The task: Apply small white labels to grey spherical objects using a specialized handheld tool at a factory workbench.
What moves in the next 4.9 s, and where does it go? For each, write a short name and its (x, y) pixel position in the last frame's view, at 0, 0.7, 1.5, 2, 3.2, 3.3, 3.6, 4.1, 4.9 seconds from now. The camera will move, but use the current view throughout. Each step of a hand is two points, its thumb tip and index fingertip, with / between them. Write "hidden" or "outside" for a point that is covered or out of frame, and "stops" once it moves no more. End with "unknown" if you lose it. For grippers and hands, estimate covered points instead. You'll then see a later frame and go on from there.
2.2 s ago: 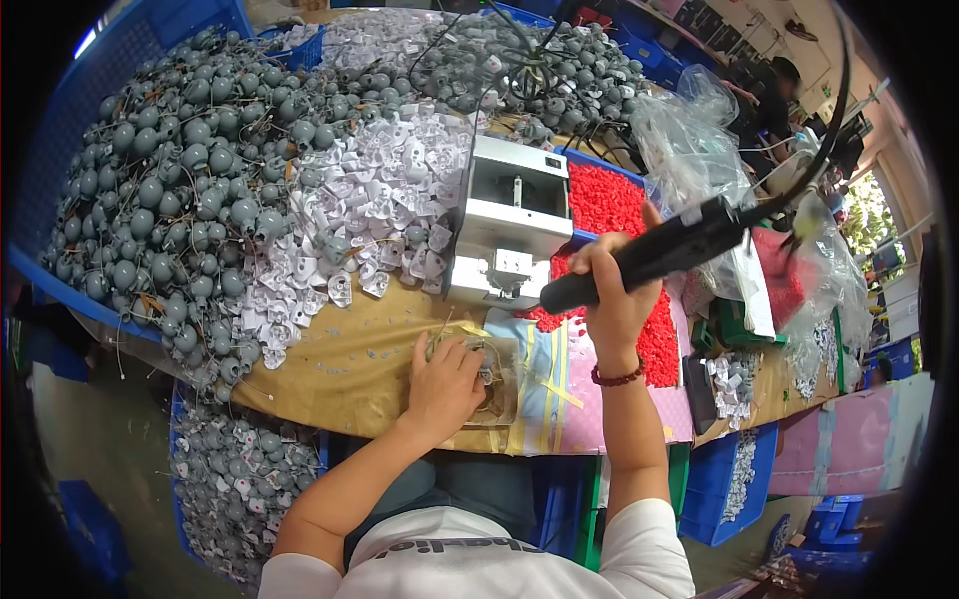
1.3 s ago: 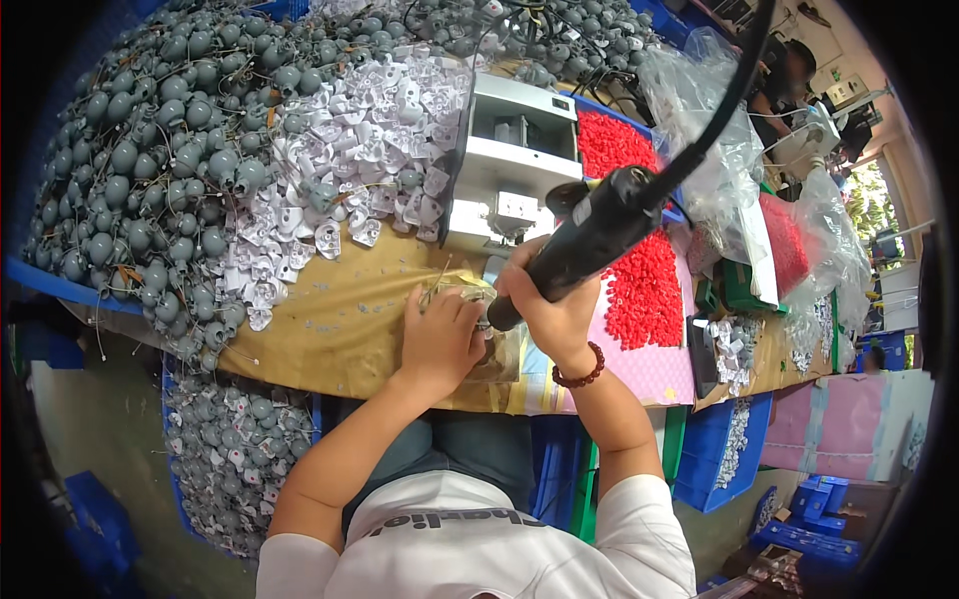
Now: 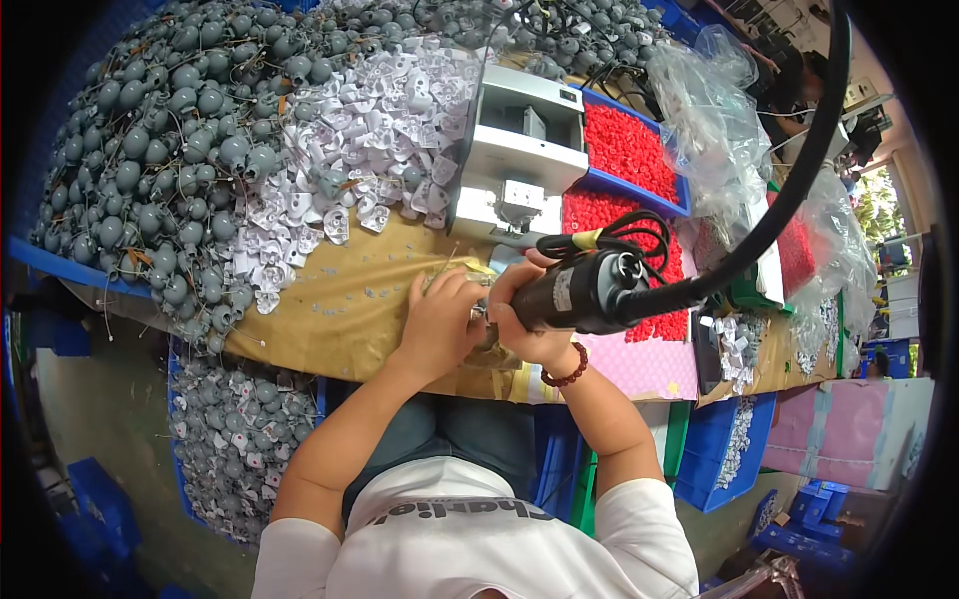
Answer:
black electric screwdriver: (574, 295) (579, 200) stops
grey and white ball assembly: (479, 311) (492, 307) (327, 413) hidden hidden hidden hidden hidden hidden
left hand: (476, 323)/(483, 295) (478, 328)/(481, 306) (310, 429)/(327, 401) (249, 409)/(249, 387) (457, 326)/(465, 308) (465, 329)/(476, 309) (436, 302)/(438, 266) (342, 189)/(342, 180) (472, 354)/(461, 331)
right hand: (482, 314)/(492, 281) (535, 287)/(547, 264) (574, 272)/(566, 270) (617, 279)/(617, 261) (544, 312)/(543, 302) (532, 317)/(534, 306) (480, 324)/(488, 319) (487, 324)/(492, 306) (497, 340)/(490, 328)

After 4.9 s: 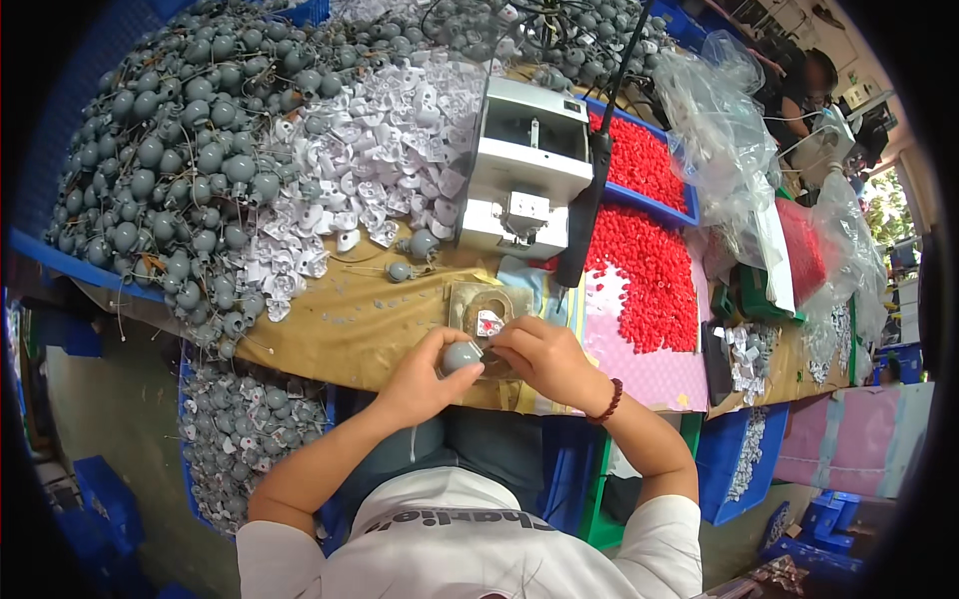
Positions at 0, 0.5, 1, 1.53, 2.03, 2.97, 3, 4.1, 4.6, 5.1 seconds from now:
black electric screwdriver: (584, 210) (584, 210) (584, 210) (584, 210) (584, 210) (584, 210) (584, 210) (624, 136) (585, 222) (593, 264)
grey ball with wire: (460, 358) (476, 354) (453, 352) (469, 332) (471, 330) (496, 309) (499, 307) (499, 322) (497, 324) hidden
left hand: (477, 364)/(468, 342) (481, 366)/(474, 330) (458, 367)/(460, 331) (474, 354)/(487, 324) (471, 356)/(485, 326) (480, 345)/(484, 324) (482, 342)/(487, 319) (487, 333)/(490, 308) stops
right hand: (503, 351)/(496, 338) (500, 347)/(489, 327) (506, 357)/(505, 338) (545, 338)/(533, 311) (545, 328)/(553, 310) (498, 321)/(501, 288) (498, 321)/(501, 287) (551, 140)/(588, 115) (518, 244)/(555, 172) (508, 282)/(558, 208)

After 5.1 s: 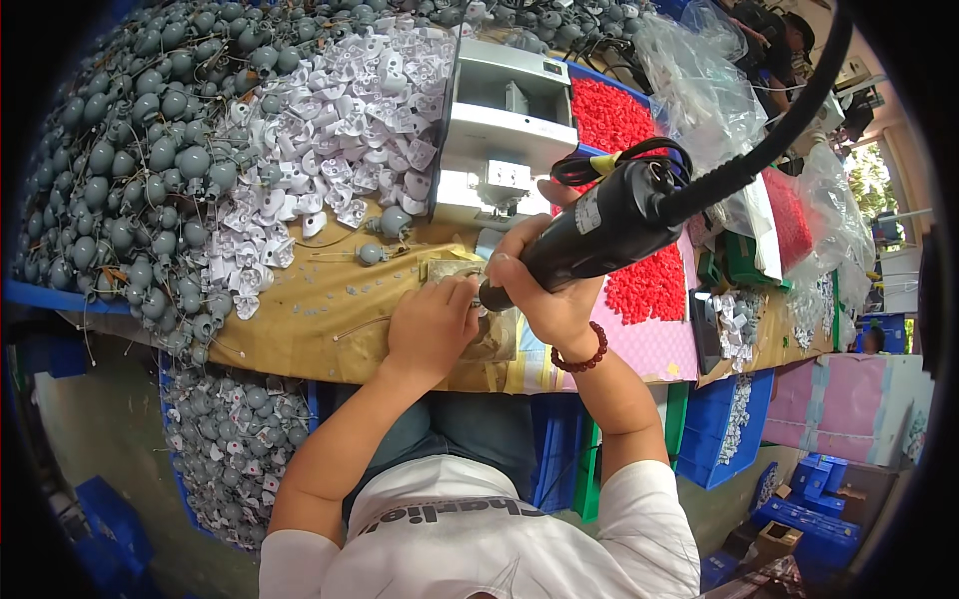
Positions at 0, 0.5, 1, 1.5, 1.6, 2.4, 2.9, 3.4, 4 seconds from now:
black electric screwdriver: (584, 240) (592, 271) (593, 271) (573, 288) (568, 279) (563, 172) stops
small white plastic piece: hidden hidden hidden hidden hidden (477, 303) (475, 304) (472, 306) (300, 439)
grey ball with wire: hidden hidden hidden (475, 306) (475, 305) (479, 296) (470, 297) (474, 292) (315, 434)
left hand: (470, 314)/(470, 291) (465, 313)/(471, 283) (466, 316)/(473, 282) (464, 317)/(470, 286) (465, 315)/(471, 286) (465, 316)/(466, 289) (465, 320)/(467, 290) (466, 314)/(468, 283) (313, 445)/(312, 416)
right hand: (491, 262)/(542, 178) (485, 291)/(527, 218) (480, 291)/(523, 207) (476, 311)/(488, 258) (480, 299)/(494, 253) (497, 276)/(497, 258) (482, 250)/(477, 250) (482, 267)/(479, 259) (566, 264)/(566, 252)

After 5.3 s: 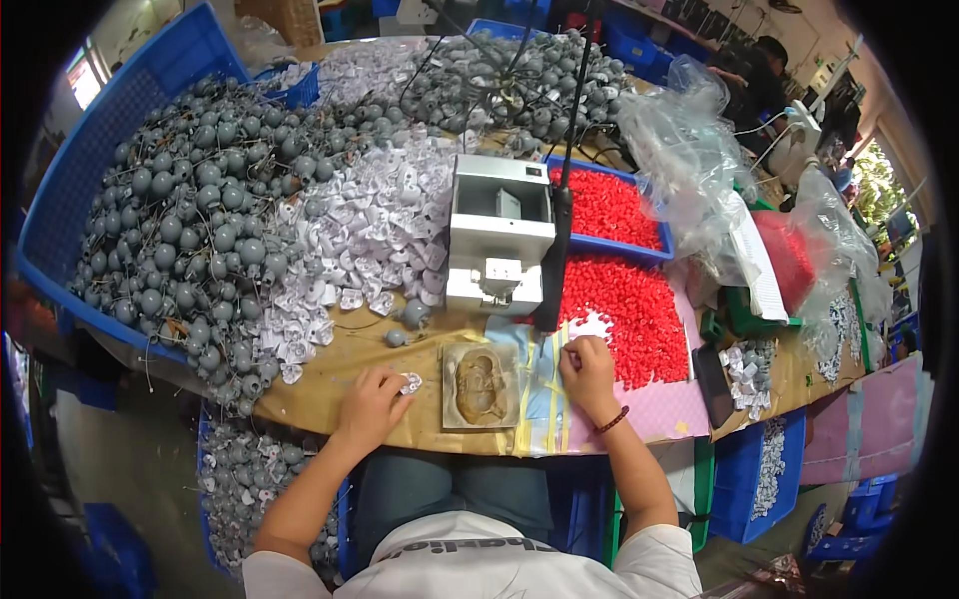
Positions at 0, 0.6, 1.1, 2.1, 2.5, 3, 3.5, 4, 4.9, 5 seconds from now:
small white plastic piece: (409, 383) (478, 376) (475, 377) (475, 373) (477, 370) (478, 370) (481, 375) stops
grey ball with wire: (415, 313) (415, 313) (411, 313) (460, 397) (457, 386) (467, 380) (466, 379) (465, 375) (485, 364) (486, 366)
left hand: (405, 397)/(403, 382) (467, 385)/(468, 360) (403, 327)/(408, 295) (470, 407)/(456, 380) (464, 398)/(461, 370) (463, 401)/(479, 377) (459, 397)/(478, 376) (463, 395)/(480, 379) (476, 389)/(478, 365) (475, 386)/(475, 366)
right hand: (567, 356)/(572, 354) (491, 391)/(492, 384) (488, 395)/(481, 376) (497, 393)/(488, 378) (500, 402)/(485, 386) (509, 397)/(492, 382) (514, 378)/(510, 359) (507, 362)/(502, 347) (496, 362)/(503, 334) (538, 310)/(552, 284)

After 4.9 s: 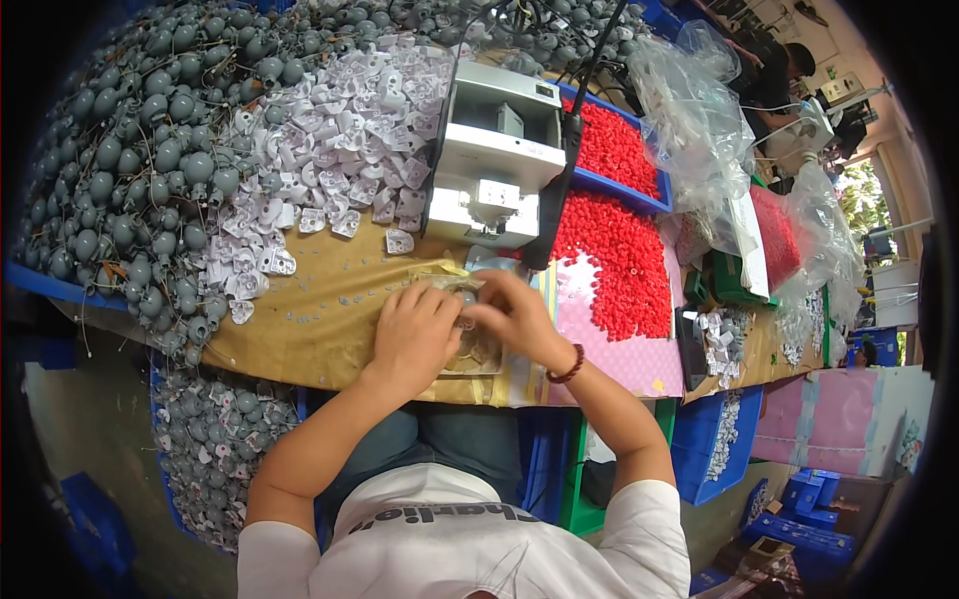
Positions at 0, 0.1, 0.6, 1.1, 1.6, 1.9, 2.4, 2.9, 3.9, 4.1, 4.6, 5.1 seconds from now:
black electric screwdriver: (551, 195) (551, 195) (645, 202) (556, 118) (548, 230) (550, 240) (542, 284) (594, 216) (553, 194) stops
grey ball with wire: (463, 302) (464, 305) (463, 308) (467, 312) hidden hidden hidden (465, 309) (291, 417) hidden hidden hidden
small white plastic piece: (399, 241) (399, 241) (399, 241) (399, 241) (399, 241) (399, 241) (399, 241) (399, 241) (399, 241) (399, 241) (399, 257) (459, 323)
left hand: (451, 331)/(455, 305) (450, 328)/(453, 305) (454, 329)/(454, 312) (456, 329)/(454, 307) (456, 330)/(454, 309) (455, 328)/(455, 309) (451, 328)/(450, 309) (455, 325)/(456, 294) (294, 430)/(294, 406) (229, 446)/(228, 428) (400, 268)/(395, 246) (452, 322)/(459, 297)
right hand: (475, 301)/(485, 269) (529, 247)/(548, 219) (580, 194)/(647, 155) (493, 127)/(529, 101) (475, 261)/(512, 202) (474, 273)/(511, 206) (460, 306)/(476, 301) (566, 215)/(577, 211) (553, 280)/(553, 269) (569, 277)/(570, 267) (571, 265)/(574, 260) (523, 297)/(522, 286)

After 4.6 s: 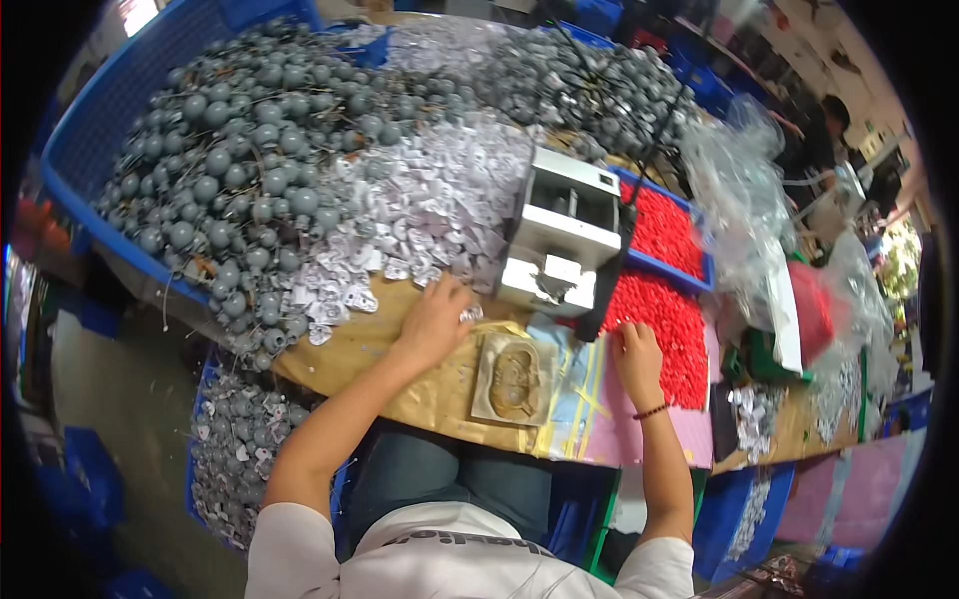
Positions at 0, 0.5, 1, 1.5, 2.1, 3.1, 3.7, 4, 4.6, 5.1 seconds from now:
small white plastic piece: (470, 313) (516, 375) stops
grey ball with wire: hidden hidden hidden (395, 130) (463, 360) (474, 395) (490, 409) (482, 397) (500, 378) (500, 377)
grey ball with wire: hidden hidden hidden (374, 159) (442, 351) (464, 344) stops
left hand: (468, 323)/(466, 303) (509, 376)/(518, 354) (342, 217)/(345, 211) (393, 88)/(403, 71) (471, 299)/(458, 286) (478, 379)/(470, 307) (500, 427)/(498, 388) (491, 409)/(498, 371) (500, 395)/(511, 372) (500, 396)/(510, 373)
right hand: (619, 337)/(622, 333) (573, 361)/(574, 351) (524, 372)/(537, 372) (518, 382)/(524, 378) (522, 346)/(532, 314) (538, 381)/(524, 364) (527, 395)/(514, 374) (532, 397)/(517, 375) (564, 369)/(567, 352) (567, 356)/(563, 334)

